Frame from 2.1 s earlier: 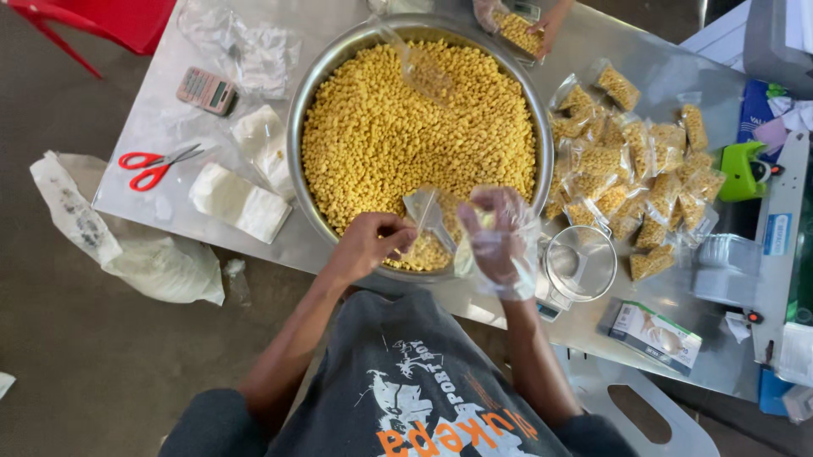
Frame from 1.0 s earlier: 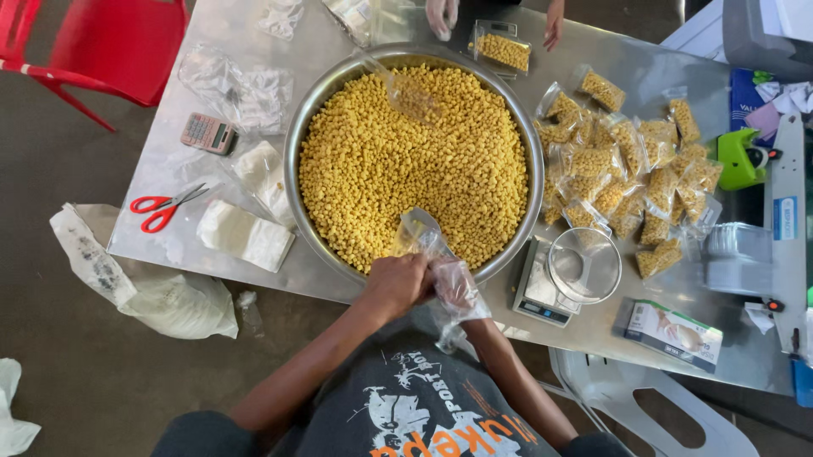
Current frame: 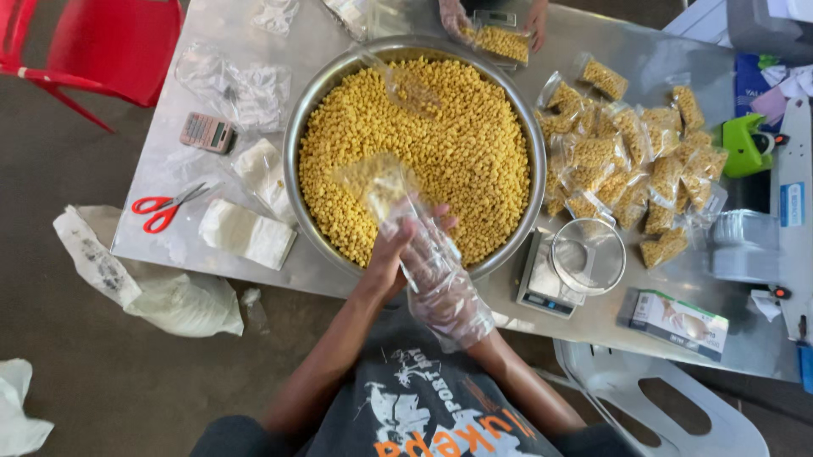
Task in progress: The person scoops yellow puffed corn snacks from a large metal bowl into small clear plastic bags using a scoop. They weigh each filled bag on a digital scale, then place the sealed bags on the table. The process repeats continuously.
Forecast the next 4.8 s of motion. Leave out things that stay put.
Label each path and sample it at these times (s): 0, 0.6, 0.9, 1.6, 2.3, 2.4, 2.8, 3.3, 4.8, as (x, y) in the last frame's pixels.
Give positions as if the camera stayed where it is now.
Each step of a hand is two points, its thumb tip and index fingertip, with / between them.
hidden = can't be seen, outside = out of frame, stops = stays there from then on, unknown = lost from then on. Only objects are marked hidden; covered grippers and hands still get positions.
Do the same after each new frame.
small clear plastic bag: (381, 190) (328, 209) (306, 224) (320, 199) (384, 187) (378, 187) (394, 188) (351, 172) (390, 201)
grey plastic scoop: (425, 223) (428, 220) (433, 215) (418, 198) (424, 191) (418, 183) (420, 169) (422, 214) (462, 203)
left hand: (419, 227)/(417, 198) (340, 193)/(338, 194) (301, 205)/(306, 206) (324, 176)/(325, 179) (384, 158)/(394, 166) (374, 160)/(389, 169) (359, 162)/(390, 172) (333, 147)/(356, 150) (366, 179)/(393, 177)
right hand: (417, 259)/(410, 224) (432, 243)/(435, 236) (443, 230)/(447, 225) (432, 224)/(435, 209) (446, 204)/(447, 193) (439, 189)/(438, 174) (445, 197)/(452, 160) (433, 224)/(434, 219) (481, 210)/(485, 205)

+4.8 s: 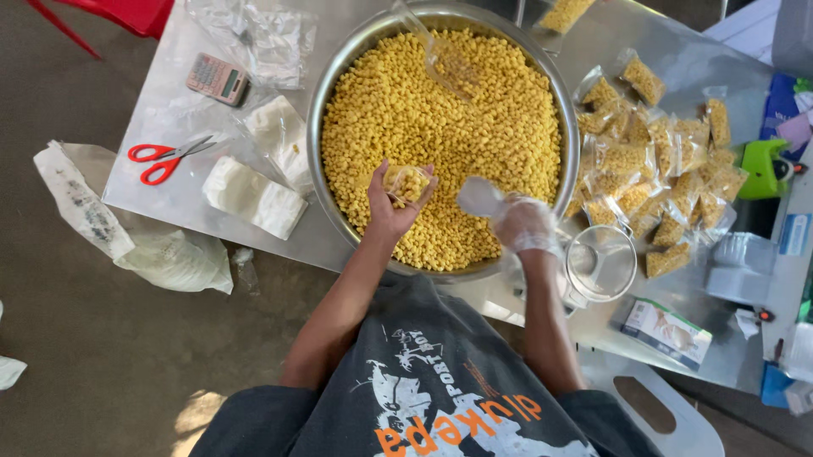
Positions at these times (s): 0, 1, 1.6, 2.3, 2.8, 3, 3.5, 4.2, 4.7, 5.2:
small clear plastic bag: (404, 185) (608, 274) (592, 274) (570, 263) (573, 269) (573, 269) (573, 269) (574, 261) (518, 224) (417, 210)
grey plastic scoop: (481, 198) (428, 200) stops
left hand: (383, 161)/(412, 161) (499, 195)/(530, 222) (657, 415)/(698, 435) (398, 264)/(397, 267) (430, 266)/(423, 265) (431, 268)/(423, 266) (430, 274)/(422, 269) (437, 280)/(430, 275) (475, 218)/(496, 238) (411, 197)/(422, 195)
right hand: (503, 210)/(506, 204) (613, 277)/(631, 278) (591, 283)/(609, 287) (568, 285)/(585, 285) (565, 319)/(586, 319) (562, 323)/(581, 321) (555, 315)/(568, 307) (571, 284)/(585, 284) (566, 255)/(567, 239) (444, 246)/(455, 220)

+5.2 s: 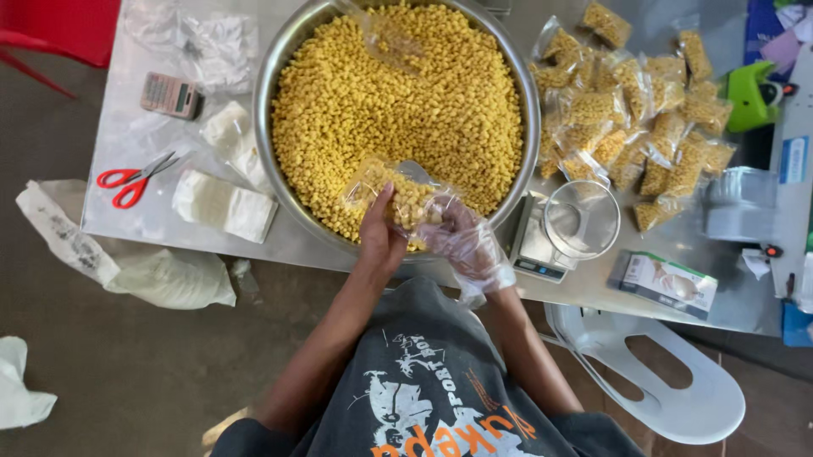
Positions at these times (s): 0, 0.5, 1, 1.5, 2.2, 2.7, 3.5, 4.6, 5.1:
small clear plastic bag: (396, 199) (362, 192) (403, 219) (422, 236) (445, 239) (465, 254) (490, 296) (435, 281) (425, 270)
left hand: (385, 187)/(398, 184) (354, 181)/(364, 173) (383, 200)/(396, 202) (411, 209)/(427, 214) (408, 223)/(394, 238) (482, 261)/(486, 242) (488, 319)/(500, 304) (426, 307)/(434, 288) (422, 297)/(425, 281)
right hand: (424, 231)/(432, 203) (413, 209)/(418, 201) (423, 240)/(410, 223) (442, 257)/(427, 239) (492, 270)/(488, 252) (503, 274)/(517, 251) (509, 322)/(515, 303) (451, 310)/(443, 285) (451, 298)/(434, 276)

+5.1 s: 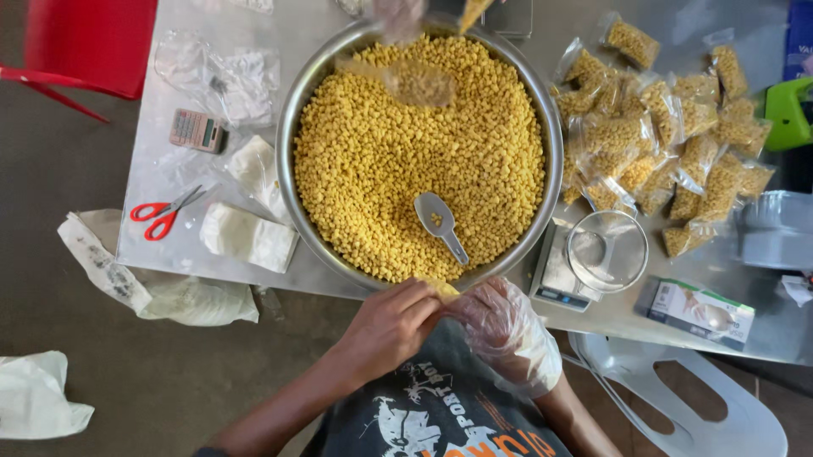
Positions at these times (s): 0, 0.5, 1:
small clear plastic bag: (441, 291) (451, 282) (462, 266)
left hand: (438, 318)/(442, 303) (441, 305)/(438, 293) (453, 284)/(455, 276)
right hand: (468, 320)/(450, 299) (469, 309)/(464, 297) (478, 290)/(477, 278)

